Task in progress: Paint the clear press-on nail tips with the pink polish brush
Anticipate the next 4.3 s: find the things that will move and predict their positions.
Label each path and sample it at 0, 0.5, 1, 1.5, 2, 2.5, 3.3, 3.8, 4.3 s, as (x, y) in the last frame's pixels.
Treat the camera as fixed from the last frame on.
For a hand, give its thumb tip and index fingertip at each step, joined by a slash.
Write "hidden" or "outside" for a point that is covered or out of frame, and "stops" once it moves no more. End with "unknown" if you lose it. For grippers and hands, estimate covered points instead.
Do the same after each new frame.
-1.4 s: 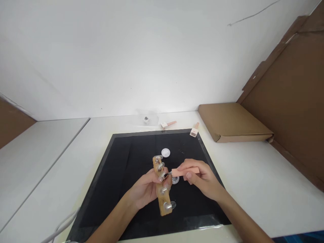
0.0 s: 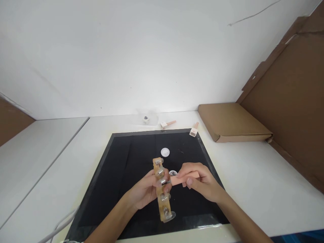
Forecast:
pink polish brush: (183, 178) (186, 175) (188, 176) (188, 176) (188, 177) (186, 176) (187, 171) (187, 175) (190, 171)
left hand: (162, 186)/(164, 181) (166, 190)/(165, 184) (167, 187)/(166, 182) (168, 191)/(166, 184) (168, 191)/(166, 184) (171, 187)/(168, 182) (171, 188)/(167, 182) stops
right hand: (185, 179)/(176, 181) (185, 168)/(179, 175) (188, 171)/(180, 177) (189, 168)/(182, 175) (187, 169)/(180, 177) (185, 169)/(179, 177) (186, 164)/(180, 172) (186, 167)/(180, 176) (191, 164)/(185, 171)

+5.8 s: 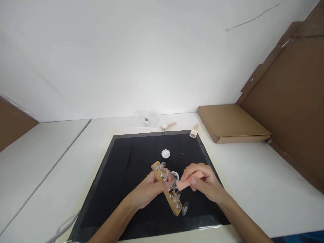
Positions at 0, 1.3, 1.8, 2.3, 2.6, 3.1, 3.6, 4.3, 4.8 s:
wooden stand with clear nail tips: (167, 188) (167, 184) (167, 184) (166, 184) (165, 184) (161, 173) (159, 177) (156, 168) (157, 168)
pink polish brush: (188, 182) (188, 173) (190, 172) (189, 173) (190, 164) (190, 163) (188, 165) (185, 170) (182, 177)
left hand: (174, 184)/(169, 184) (176, 181)/(170, 181) (175, 180)/(170, 181) (175, 181)/(170, 181) (172, 178)/(168, 180) (157, 166)/(165, 166) (162, 182)/(163, 171) (157, 169)/(157, 162) (159, 167)/(158, 160)
right hand: (189, 179)/(181, 183) (186, 166)/(182, 174) (189, 162)/(185, 172) (188, 164)/(183, 172) (191, 156)/(185, 164) (190, 155)/(185, 162) (187, 156)/(183, 164) (182, 170)/(181, 178) (181, 177)/(182, 185)

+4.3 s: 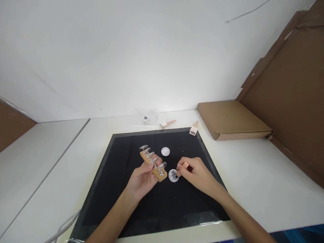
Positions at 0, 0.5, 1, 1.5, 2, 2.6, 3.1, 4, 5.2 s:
wooden stand with clear nail tips: (153, 165) (154, 164) (154, 165) (154, 165) (154, 165) (153, 165) (153, 165) (154, 166) (161, 173)
pink polish brush: (183, 167) (180, 173) (181, 170) (182, 169) (181, 169) (181, 169) (181, 168) (184, 166) (182, 170)
left hand: (154, 166)/(154, 159) (156, 163)/(156, 157) (156, 164)/(155, 158) (157, 165)/(156, 158) (157, 165)/(155, 158) (155, 165)/(154, 158) (155, 164)/(154, 159) (157, 165)/(155, 159) (168, 178)/(164, 171)
right hand: (180, 167)/(180, 175) (179, 174)/(180, 182) (176, 170)/(178, 179) (178, 168)/(181, 177) (178, 168)/(181, 178) (176, 169)/(180, 179) (177, 167)/(179, 177) (178, 163)/(180, 173) (184, 164)/(177, 170)

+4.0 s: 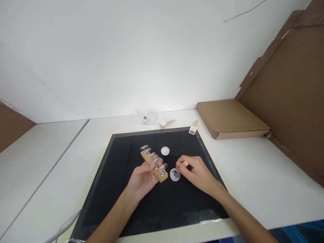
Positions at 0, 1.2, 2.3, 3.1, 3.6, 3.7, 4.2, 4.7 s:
wooden stand with clear nail tips: (154, 165) (161, 173) (160, 173) (158, 172) stops
left hand: (157, 165)/(155, 159) (168, 177)/(164, 170) (168, 178)/(163, 171) stops
right hand: (178, 163)/(180, 172) (183, 163)/(177, 169) (183, 161)/(178, 169) (185, 157)/(181, 164) (183, 161)/(178, 169) (183, 160)/(178, 168) (183, 156)/(180, 165) (185, 159)/(181, 167)

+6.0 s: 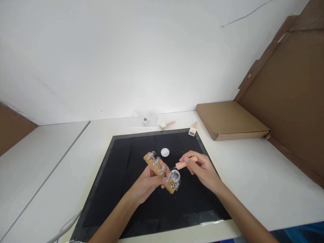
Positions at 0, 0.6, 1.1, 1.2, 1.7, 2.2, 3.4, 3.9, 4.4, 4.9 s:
left hand: (170, 180)/(163, 172) (175, 184)/(166, 175) (174, 185)/(167, 176) (173, 186)/(166, 176) (176, 180)/(166, 174) (176, 180)/(166, 173) (178, 181)/(168, 175) (176, 183)/(167, 173) (173, 180)/(165, 172) (171, 180)/(164, 171)
right hand: (183, 156)/(181, 164) (185, 161)/(181, 171) (184, 160)/(182, 168) (185, 159)/(183, 166) (184, 160)/(182, 171) (184, 160)/(182, 168) (184, 161)/(182, 170) (185, 159)/(182, 166) (188, 154)/(183, 162) (186, 160)/(181, 167)

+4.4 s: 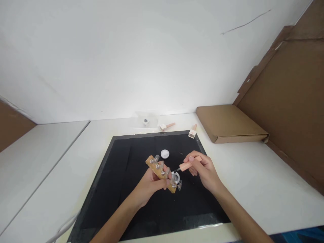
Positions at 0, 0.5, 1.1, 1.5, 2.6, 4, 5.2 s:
pink polish brush: (189, 164) (186, 168) (188, 167) (185, 167) (185, 170) (186, 168) (189, 170)
left hand: (174, 181)/(166, 173) (172, 181)/(165, 172) (170, 178)/(163, 170) (170, 178)/(164, 171) (168, 176)/(163, 169) (165, 175)/(161, 167) (171, 179)/(165, 169)
right hand: (188, 156)/(184, 164) (187, 161)/(182, 169) (190, 161)/(183, 167) (185, 160)/(180, 167) (187, 167)/(179, 171) (180, 166)/(181, 176) (189, 165)/(184, 171)

